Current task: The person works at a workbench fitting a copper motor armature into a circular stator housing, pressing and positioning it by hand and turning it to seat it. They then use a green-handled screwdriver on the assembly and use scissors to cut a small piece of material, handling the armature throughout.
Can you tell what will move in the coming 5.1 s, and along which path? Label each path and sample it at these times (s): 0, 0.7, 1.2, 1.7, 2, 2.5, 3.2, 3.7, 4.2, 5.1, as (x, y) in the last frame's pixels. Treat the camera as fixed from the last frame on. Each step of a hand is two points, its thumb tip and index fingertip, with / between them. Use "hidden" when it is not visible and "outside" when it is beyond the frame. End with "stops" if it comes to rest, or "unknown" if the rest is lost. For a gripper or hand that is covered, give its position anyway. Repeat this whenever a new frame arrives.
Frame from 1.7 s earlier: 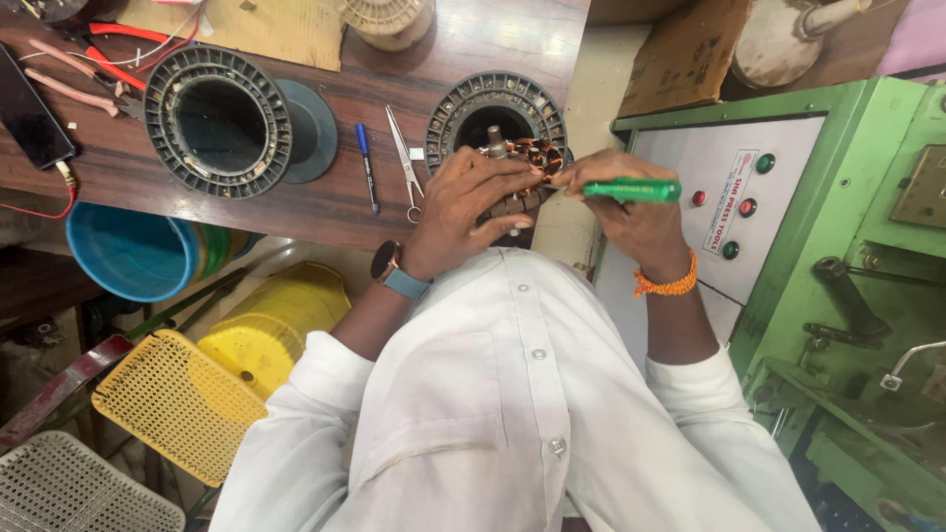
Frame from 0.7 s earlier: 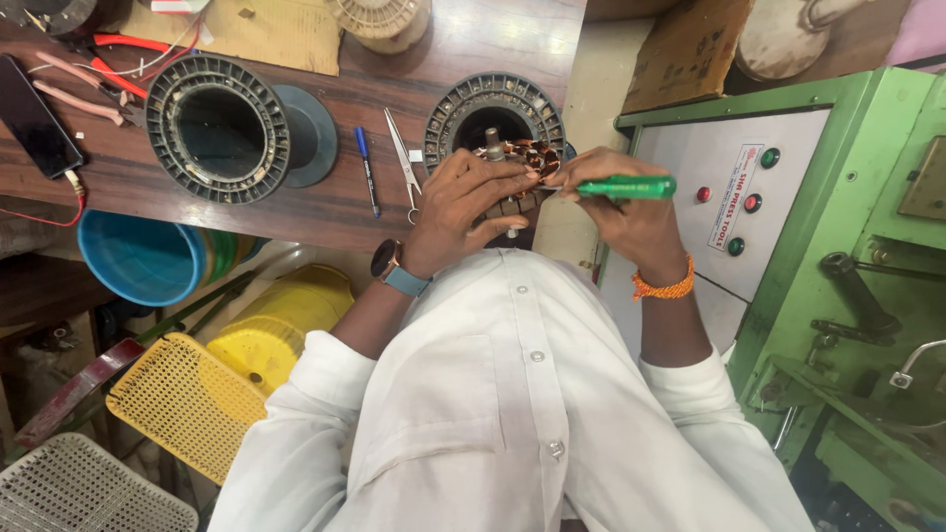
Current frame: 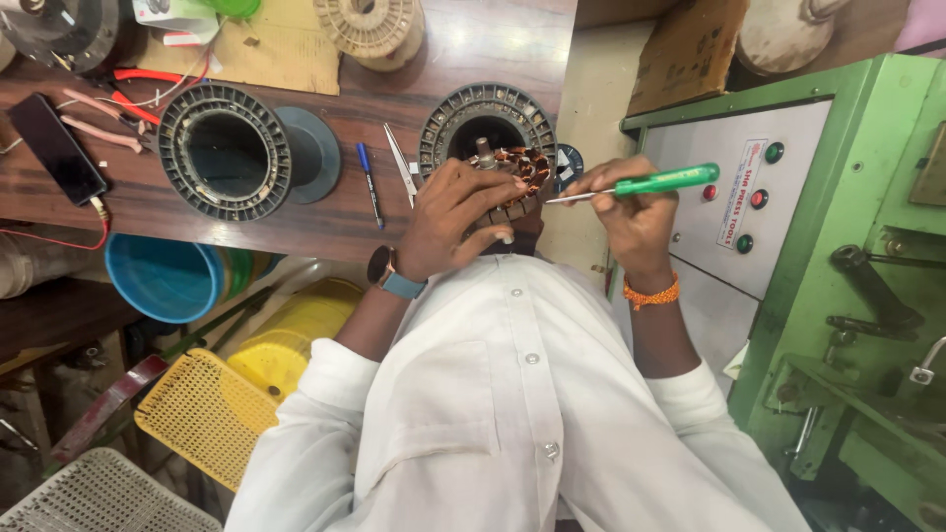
copper-wound motor armature: (507, 182) (487, 148) (489, 147) (489, 147) (491, 150) (490, 153) (492, 152) (490, 149) (488, 153) (477, 153)
green-handled screwdriver: (641, 185) (602, 139) (604, 135) (569, 143) (577, 145) (589, 104) (582, 162) (592, 161) (553, 245) (466, 204)
left hand: (518, 235)/(522, 184) (493, 168)/(495, 126) (496, 168)/(498, 125) (509, 164)/(511, 117) (507, 163)/(513, 118) (512, 164)/(516, 119) (519, 167)/(517, 119) (513, 168)/(510, 108) (509, 167)/(509, 110) (334, 245)/(343, 235)
right hand: (590, 195)/(596, 185) (563, 145)/(568, 137) (562, 145)/(564, 133) (533, 145)/(536, 137) (543, 143)/(547, 138) (533, 129)/(538, 123) (536, 152)/(535, 154) (546, 154)/(557, 150) (536, 261)/(536, 256) (368, 155)/(352, 142)

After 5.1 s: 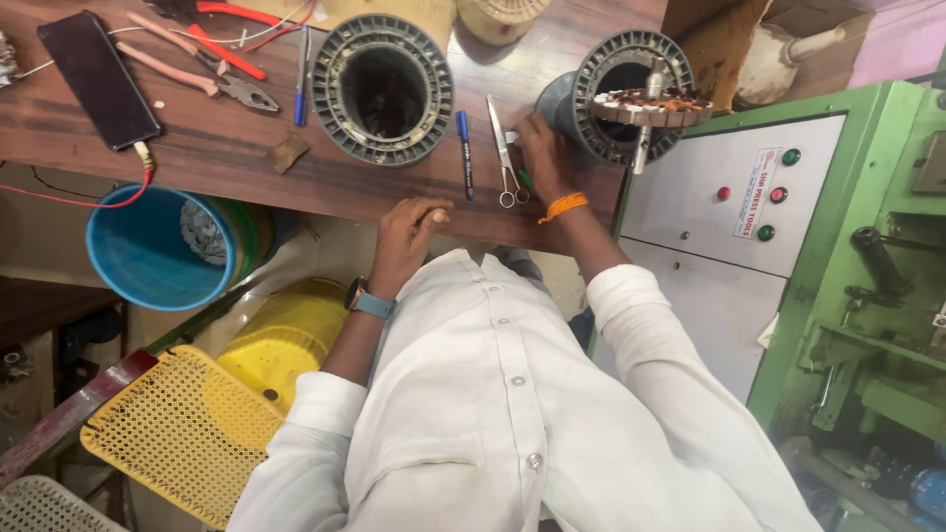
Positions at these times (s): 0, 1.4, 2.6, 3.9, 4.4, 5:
steel scissors: (504, 157) (509, 167) (532, 239) (633, 177) (556, 182) (585, 167)
small white piece of insulation paper: (511, 137) (472, 242) (516, 179) (512, 147) hidden hidden
left hand: (451, 204)/(456, 196) (484, 235)/(480, 232) (508, 167)/(508, 169) (511, 146)/(521, 134) (520, 222)/(526, 194) (527, 221)/(536, 211)
right hand: (503, 115)/(494, 99) (503, 193)/(522, 175) (525, 309)/(506, 277) (582, 230)/(569, 204) (519, 224)/(524, 207) (529, 218)/(526, 192)

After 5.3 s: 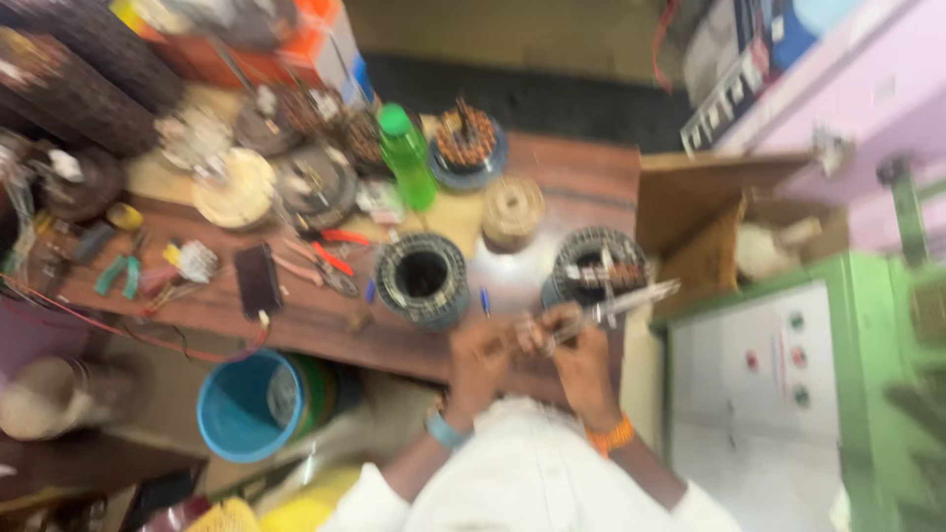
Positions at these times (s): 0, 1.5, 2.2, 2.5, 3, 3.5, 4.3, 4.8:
steel scissors: (603, 310) (523, 350) (532, 344) (534, 341) (582, 299) (542, 347) (543, 346) (610, 300)
small white piece of insulation paper: hidden (490, 297) (496, 291) (497, 288) (470, 280) (502, 291) (509, 293) (473, 277)
left hand: (519, 340)/(528, 326) (482, 293)/(486, 295) (487, 286)/(492, 287) (488, 283)/(492, 285) (478, 274)/(483, 272) (490, 290)/(495, 283) (501, 289)/(504, 290) (476, 277)/(486, 278)
right hand: (534, 338)/(543, 328) (530, 415)/(514, 387) (541, 410)/(524, 380) (544, 404)/(527, 376) (560, 363)/(549, 344) (536, 402)/(529, 368) (541, 414)/(532, 385) (567, 359)/(557, 333)

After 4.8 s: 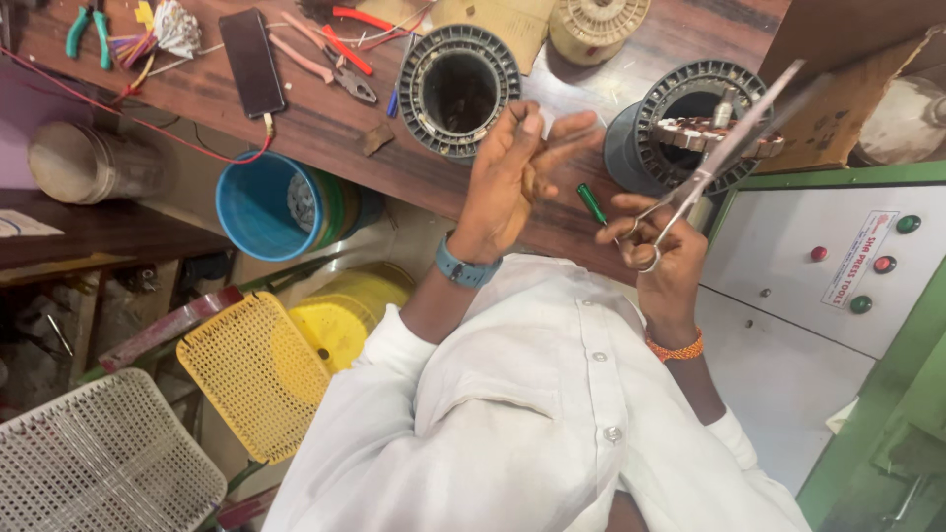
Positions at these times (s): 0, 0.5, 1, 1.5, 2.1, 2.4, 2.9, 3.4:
steel scissors: (704, 174) (728, 190) (702, 185) (591, 229) (596, 228) (590, 179) (587, 150) (587, 150)
small white piece of insulation paper: (531, 115) (620, 192) (618, 195) (592, 167) (585, 159) (531, 136) (520, 195) (572, 245)
left hand: (535, 118)/(548, 119) (613, 199)/(618, 172) (611, 184)/(613, 175) (583, 161)/(587, 162) (575, 147)/(577, 152) (528, 141)/(533, 133) (512, 197)/(513, 193) (565, 241)/(573, 233)
right hand: (626, 242)/(619, 204) (620, 204)/(640, 187) (622, 223)/(630, 199) (573, 300)/(573, 270) (586, 292)/(579, 274) (580, 216)/(601, 179) (533, 204)/(532, 180) (579, 253)/(587, 240)

